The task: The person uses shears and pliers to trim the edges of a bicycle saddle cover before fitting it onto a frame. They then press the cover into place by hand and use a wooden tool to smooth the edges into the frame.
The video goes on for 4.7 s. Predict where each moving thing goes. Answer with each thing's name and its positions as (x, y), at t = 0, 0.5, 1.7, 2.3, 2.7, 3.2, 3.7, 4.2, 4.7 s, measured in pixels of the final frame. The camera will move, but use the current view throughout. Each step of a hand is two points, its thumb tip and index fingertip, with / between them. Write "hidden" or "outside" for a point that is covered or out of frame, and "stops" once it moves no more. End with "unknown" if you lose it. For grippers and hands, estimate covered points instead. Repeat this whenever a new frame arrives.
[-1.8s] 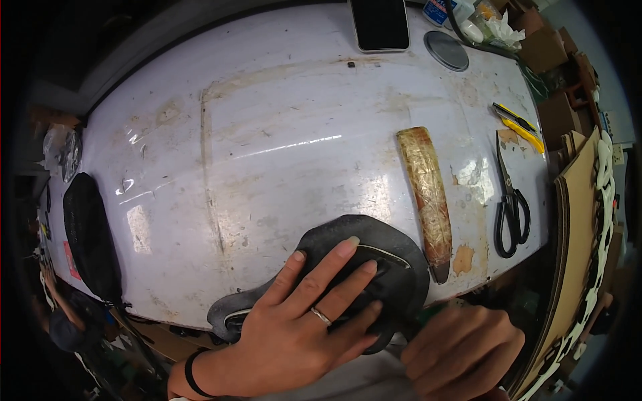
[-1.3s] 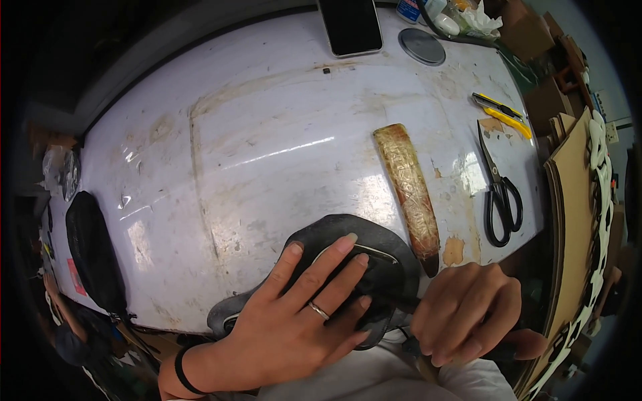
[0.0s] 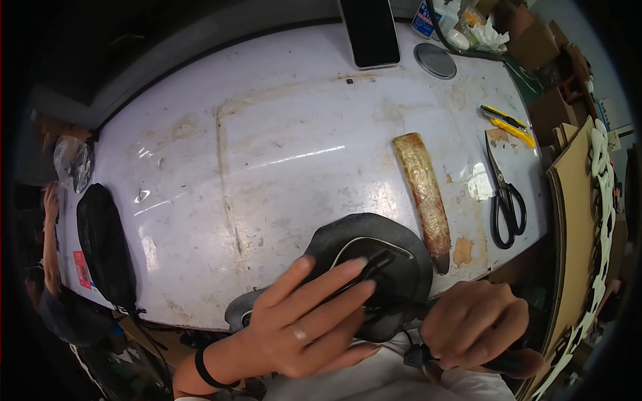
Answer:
bicycle saddle with black cover: (351, 284) (337, 287) (327, 291) (321, 289) (321, 287) (316, 287) (327, 286) (330, 284) (321, 283)
yellow and black pliers: (421, 313) (416, 356) (320, 336) (304, 334) (317, 330) (303, 325) (322, 337) (361, 325) (328, 324)
left hand: (368, 343)/(358, 314) (319, 342)/(296, 304) (298, 334)/(286, 330) (288, 325)/(287, 326) (289, 327)/(287, 326) (289, 326)/(286, 324) (298, 330)/(297, 329) (299, 334)/(301, 332) (294, 333)/(295, 317)
right hand: (545, 358)/(470, 357) outside/(454, 351) (415, 332)/(346, 321) (386, 358)/(315, 289) (395, 334)/(337, 318) (368, 377)/(331, 352) (384, 376)/(345, 322) (470, 301)/(408, 318) (408, 375)/(374, 351)

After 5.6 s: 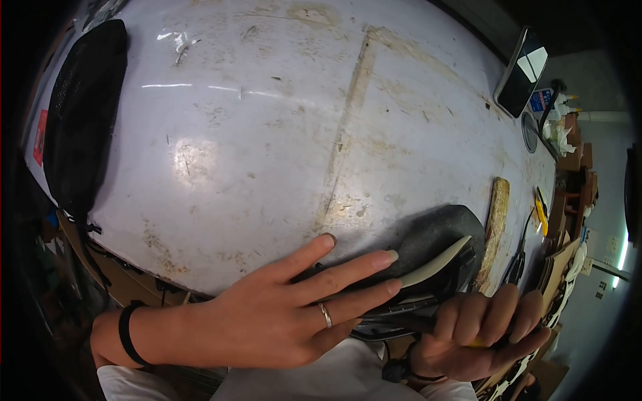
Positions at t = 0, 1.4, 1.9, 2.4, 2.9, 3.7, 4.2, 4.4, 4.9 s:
bicycle saddle with black cover: (409, 281) (412, 285) (410, 284) (409, 284) (406, 285) (406, 290) (404, 285) (403, 285) (403, 294)
yellow and black pliers: (451, 333) (464, 326) (464, 319) (472, 321) (472, 326) (479, 323) (480, 325) (483, 326) (489, 327)
left hand: (334, 328)/(358, 309) (352, 326)/(379, 302) (350, 347)/(368, 320) (361, 348)/(391, 311) (375, 336)/(383, 310) (377, 335)/(403, 305) (379, 344)/(404, 311) (376, 346)/(389, 319) (395, 348)/(401, 322)
right hand: (549, 326)/(516, 330) (543, 329)/(526, 310) (539, 297)/(518, 304) (550, 323)/(527, 314) (555, 321)/(529, 322) (556, 322)/(529, 320) (553, 323)/(524, 321) (553, 322)/(522, 319) (566, 312)/(537, 317)

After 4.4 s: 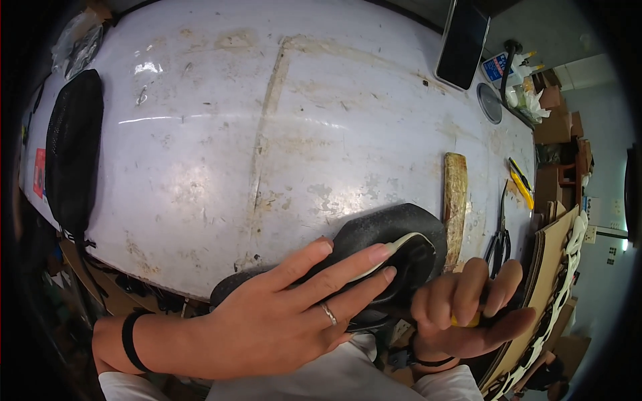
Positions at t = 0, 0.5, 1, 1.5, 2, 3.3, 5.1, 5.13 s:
bicycle saddle with black cover: (356, 276) (359, 285) (357, 274) (362, 275) (357, 270) (362, 273) (370, 268) (370, 270)
yellow and black pliers: (441, 314) (454, 316) (451, 292) (458, 291) (460, 283) (468, 294) (471, 315) (472, 316)
left hand: (336, 339)/(344, 311) (357, 341)/(358, 314) (353, 341)/(364, 309) (364, 344)/(359, 313) (358, 338)/(356, 311) (355, 339)/(368, 310) (369, 331)/(377, 301) (369, 331)/(378, 301)
right hand: (535, 305)/(490, 304) (553, 290)/(512, 300) (530, 245)/(485, 272) (545, 264)/(517, 245) (539, 231)/(510, 248) (547, 269)/(511, 286) (540, 350)/(521, 335) (540, 351)/(520, 336)

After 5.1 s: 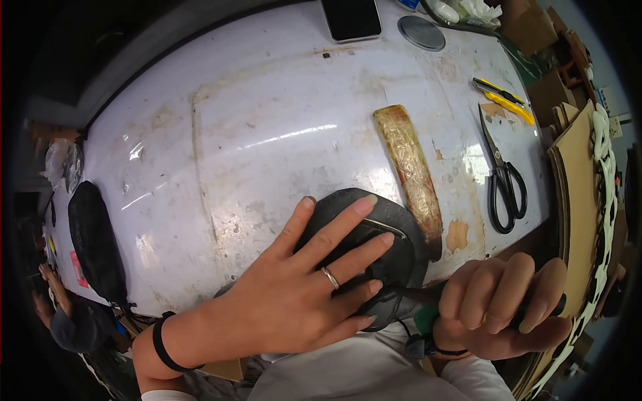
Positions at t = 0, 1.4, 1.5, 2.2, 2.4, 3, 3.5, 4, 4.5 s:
bicycle saddle with black cover: (341, 264) (304, 269) (310, 265) (310, 265) (306, 266) (304, 267) (303, 264) stops
yellow and black pliers: (451, 298) (286, 328) (294, 325) (295, 315) (299, 322) (302, 313) (331, 312) (308, 303) (352, 282)
left hand: (356, 326)/(359, 293) (275, 321)/(264, 310) (278, 318)/(266, 308) (280, 318)/(268, 307) (280, 318)/(269, 305) (288, 323)/(269, 302) (288, 323)/(267, 298) (280, 318)/(266, 287) (278, 315)/(262, 289)
right hand: (563, 331)/(529, 315) (398, 370)/(344, 322) (416, 375)/(357, 325) (411, 349)/(345, 321) (390, 400)/(344, 342) (415, 385)/(343, 301) (431, 382)/(384, 324) (417, 386)/(348, 304) (478, 271)/(407, 254)

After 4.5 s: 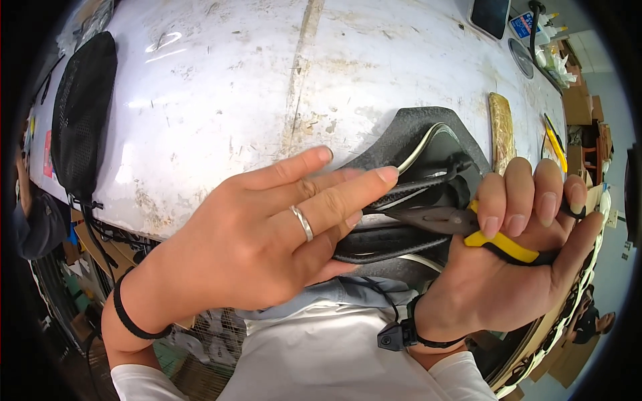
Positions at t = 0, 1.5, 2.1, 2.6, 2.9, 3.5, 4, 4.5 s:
bicycle saddle with black cover: (396, 200) (407, 194) (408, 193) (409, 195) (409, 194) (407, 184) (406, 187) (412, 199)
yellow and black pliers: (481, 229) (490, 222) (497, 199) (500, 205) (504, 212) (486, 200) (511, 191) (520, 193)
left hand: (336, 261)/(326, 221) (359, 256)/(372, 200) (371, 255)/(378, 199) (389, 260)/(372, 211) (393, 256)/(378, 204) (389, 240)/(395, 182) (408, 255)/(403, 193) (404, 252)/(402, 196)
right hand: (600, 221)/(577, 196) (607, 259)/(587, 211) (618, 243)/(604, 152) (611, 223)/(601, 181) (616, 221)/(594, 217) (604, 246)/(587, 217) (624, 209)/(605, 178) unknown

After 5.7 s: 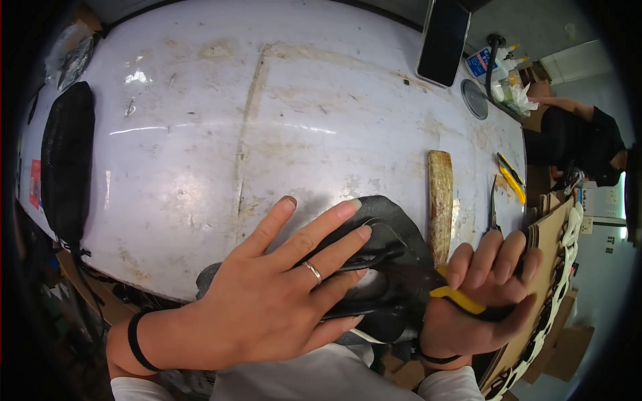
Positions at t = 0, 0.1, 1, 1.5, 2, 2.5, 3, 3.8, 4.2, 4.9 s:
bicycle saddle with black cover: (346, 273) (347, 274) (354, 273) (354, 271) (354, 269) (349, 266) (360, 238) (367, 245) (375, 276) (315, 283)
yellow and black pliers: (443, 285) (449, 274) (433, 282) (427, 290) (422, 297) (496, 318) (497, 284) (495, 254) stops
flat wooden smoothing tool: (440, 209) (440, 209) (440, 209) (440, 209) (440, 209) (440, 209) (440, 209) (440, 209) (443, 213) (550, 270)
left hand: (342, 325)/(350, 279) (350, 326)/(352, 280) (365, 317)/(363, 275) (360, 317)/(365, 276) (353, 313)/(359, 276) (350, 298)/(354, 266) (344, 292)/(349, 258) (340, 305)/(354, 277) (375, 325)/(386, 292) (270, 316)/(257, 267)
right hand: (544, 295)/(524, 274) (546, 261)/(525, 252) (542, 299)/(521, 274) (530, 306)/(511, 296) (509, 331)/(503, 304) (467, 321)/(480, 298) (505, 393)/(514, 355) (442, 273)/(468, 258) (433, 261)/(453, 239) (534, 295)/(527, 247)

